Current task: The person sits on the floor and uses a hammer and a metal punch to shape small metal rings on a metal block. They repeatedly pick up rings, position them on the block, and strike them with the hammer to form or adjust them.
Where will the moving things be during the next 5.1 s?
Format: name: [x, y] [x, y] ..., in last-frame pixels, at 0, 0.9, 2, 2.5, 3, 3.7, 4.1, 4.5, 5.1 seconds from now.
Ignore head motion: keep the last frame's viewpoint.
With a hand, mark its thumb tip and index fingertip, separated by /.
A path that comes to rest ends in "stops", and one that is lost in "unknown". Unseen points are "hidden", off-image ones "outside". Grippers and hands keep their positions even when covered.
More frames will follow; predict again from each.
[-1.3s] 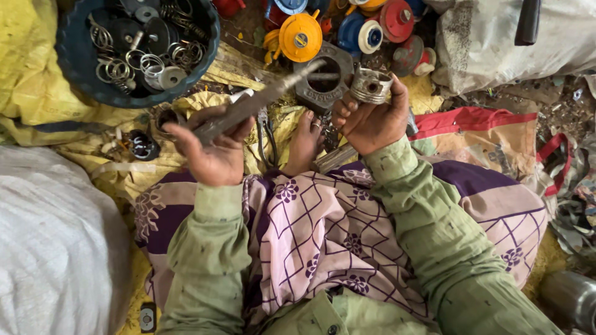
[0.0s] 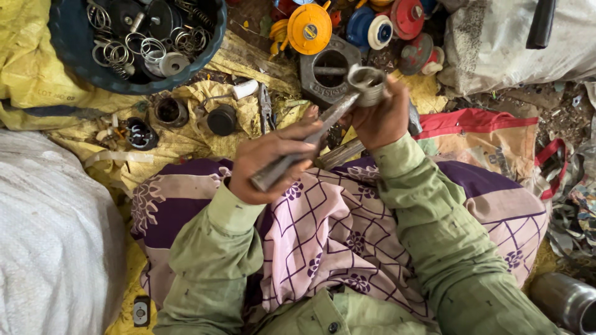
long steel punch: [303, 142] [303, 135] [261, 132] [406, 37] [318, 40] [294, 37] [340, 36] [338, 20] [341, 24]
small silver piston with rings: [368, 86] [375, 86] [326, 110] [331, 92] [335, 74] [339, 58] [356, 74] stops
left hand: [310, 161]/[311, 149] [304, 152]/[303, 131] [254, 118]/[268, 106] [441, 44]/[416, 31] [349, 20]/[333, 42] outside/[292, 34] [374, 21]/[357, 37] outside/[346, 15] [374, 0]/[344, 21]
right hand: [393, 73]/[356, 72] [392, 89]/[358, 69] [315, 129]/[325, 88] [358, 64]/[376, 47] [381, 56]/[403, 35] [439, 90]/[454, 73] [450, 86]/[464, 69] [427, 92]/[441, 77] [417, 91]/[440, 72]

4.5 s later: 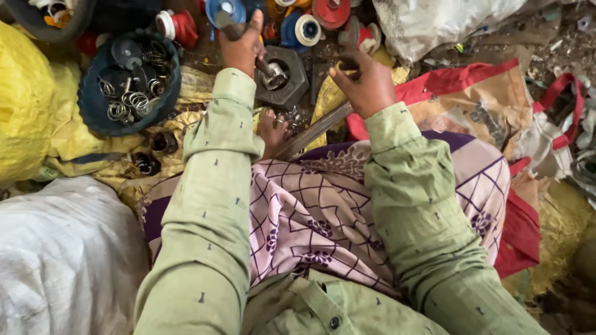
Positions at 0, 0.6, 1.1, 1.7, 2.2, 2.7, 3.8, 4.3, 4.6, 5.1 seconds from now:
long steel punch: [244, 44] [249, 45] [259, 40] [264, 37] [282, 43] [280, 43] [283, 35] [280, 32] [297, 46] [286, 31]
wooden-handled hammer: [328, 121] [328, 121] [332, 119] [297, 59] [253, 78] [253, 83] [334, 98] [410, 76] [279, 73] [250, 73]
left hand: [258, 12]/[250, 37] [263, 19]/[252, 42] [277, 23]/[271, 50] [278, 39]/[278, 41] [288, 37]/[287, 38] [287, 39]/[288, 42] [289, 39]/[289, 43] [289, 37]/[291, 40] [298, 40]/[297, 44] [292, 31]/[293, 38]
right hand: [331, 70]/[342, 53] [330, 72]/[351, 49] [341, 99]/[345, 105] [322, 91]/[335, 51] [287, 87]/[290, 22] [290, 92]/[293, 40] [315, 48]/[331, 1] [387, 31]/outside [331, 64]/[326, 49] [299, 80]/[296, 38]

